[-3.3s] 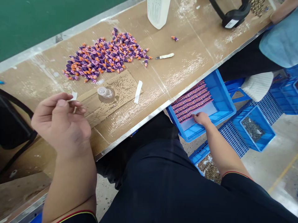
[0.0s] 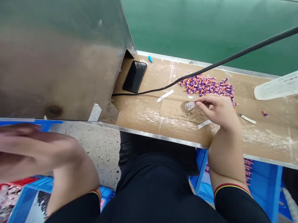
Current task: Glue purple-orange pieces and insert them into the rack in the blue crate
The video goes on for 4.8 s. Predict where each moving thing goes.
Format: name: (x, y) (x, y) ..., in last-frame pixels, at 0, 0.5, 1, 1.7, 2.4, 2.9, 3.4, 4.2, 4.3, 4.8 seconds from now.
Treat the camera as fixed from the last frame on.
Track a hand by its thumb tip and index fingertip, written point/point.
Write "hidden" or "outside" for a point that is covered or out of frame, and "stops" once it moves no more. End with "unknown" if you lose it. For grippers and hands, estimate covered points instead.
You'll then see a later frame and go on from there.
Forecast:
purple-orange piece: (194, 103) (193, 104) (191, 104) (187, 98) stops
small pink piece: hidden (189, 107) (184, 103) (182, 97) (183, 96) (183, 97) (183, 98) stops
right hand: (196, 103)/(193, 104) (195, 106)/(193, 107) (194, 105)/(193, 107) (185, 100)/(186, 97) (186, 100)/(185, 98) (185, 102)/(185, 98) (184, 102)/(184, 99) stops

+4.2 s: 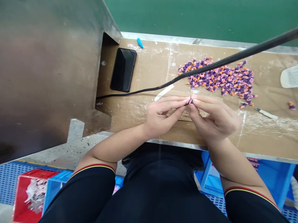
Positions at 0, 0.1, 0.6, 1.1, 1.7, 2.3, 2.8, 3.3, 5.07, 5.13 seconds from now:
purple-orange piece: (191, 101) (191, 101) (191, 101) (192, 101) (192, 101) (233, 117) (234, 123) (236, 167) (224, 168) (224, 168)
small pink piece: (189, 101) (189, 101) (188, 101) (189, 100) (189, 100) (230, 116) (232, 123) hidden hidden hidden
left hand: (188, 110)/(193, 103) (187, 112)/(194, 103) (187, 111)/(193, 104) (189, 112)/(193, 103) (185, 113)/(196, 102) (186, 111)/(193, 104) (185, 107)/(188, 104) (184, 110)/(185, 100) unknown
right hand: (187, 106)/(188, 106) (188, 107)/(189, 105) (187, 106)/(186, 104) (190, 105)/(189, 103) (190, 104)/(190, 104) (234, 117)/(230, 118) (231, 124)/(231, 119) (237, 167)/(232, 165) (222, 168)/(219, 165) (222, 168)/(219, 165)

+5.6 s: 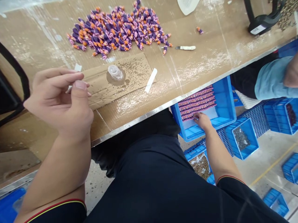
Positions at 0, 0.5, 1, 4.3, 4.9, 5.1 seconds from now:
purple-orange piece: hidden hidden hidden hidden (114, 57) (111, 65)
right hand: (195, 119)/(192, 118) (195, 119)/(193, 117) (197, 119)/(195, 116) (160, 58)/(166, 58) (112, 58)/(115, 63) (113, 63)/(115, 70)

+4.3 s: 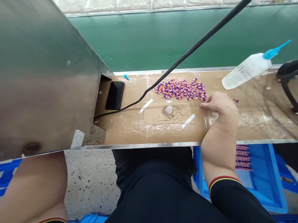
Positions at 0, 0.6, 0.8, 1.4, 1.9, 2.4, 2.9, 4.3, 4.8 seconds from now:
purple-orange piece: hidden (176, 103) (172, 106) (170, 109) (163, 108) (163, 106) (158, 105) stops
small pink piece: hidden hidden (150, 125) (157, 105) stops
right hand: (201, 107)/(206, 109) (176, 104)/(175, 105) (174, 106)/(173, 109) (171, 109)/(171, 112) (163, 108)/(162, 108) (161, 107)/(164, 106) (159, 108)/(157, 107) (158, 109)/(155, 109) (158, 109)/(153, 105)

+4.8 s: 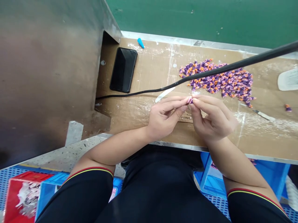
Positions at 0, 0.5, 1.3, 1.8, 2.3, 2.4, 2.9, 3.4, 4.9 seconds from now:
purple-orange piece: (191, 100) (191, 101) (191, 113) (191, 118) (210, 118) (229, 129) (240, 130) (240, 131) (226, 167)
small pink piece: (189, 100) (189, 100) (189, 115) (189, 119) (206, 117) (225, 127) hidden hidden hidden
left hand: (187, 109)/(196, 100) (187, 110)/(195, 101) (191, 120)/(189, 115) (193, 126)/(187, 118) (194, 128)/(193, 112) (194, 127)/(193, 113) (193, 120)/(188, 112) (193, 118)/(185, 109) (199, 120)/(184, 109)
right hand: (189, 105)/(189, 101) (189, 106)/(189, 103) (192, 113)/(188, 114) (191, 118)/(191, 120) (206, 120)/(208, 117) (226, 131)/(228, 131) (244, 132)/(238, 133) (240, 131)/(240, 129) (225, 167)/(221, 166)

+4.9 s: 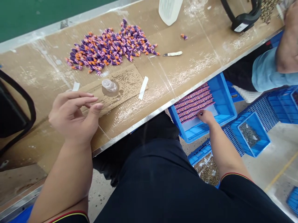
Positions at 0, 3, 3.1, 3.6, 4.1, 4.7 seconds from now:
purple-orange piece: hidden (108, 86) (108, 86) (120, 75) (95, 74) (75, 81)
small pink piece: hidden hidden (56, 137) (71, 90) (66, 87) (76, 87)
right hand: (198, 115)/(197, 116) (108, 84)/(111, 89) (109, 82)/(111, 87) (121, 76)/(121, 80) (95, 76)/(96, 76) (67, 82)/(82, 81)

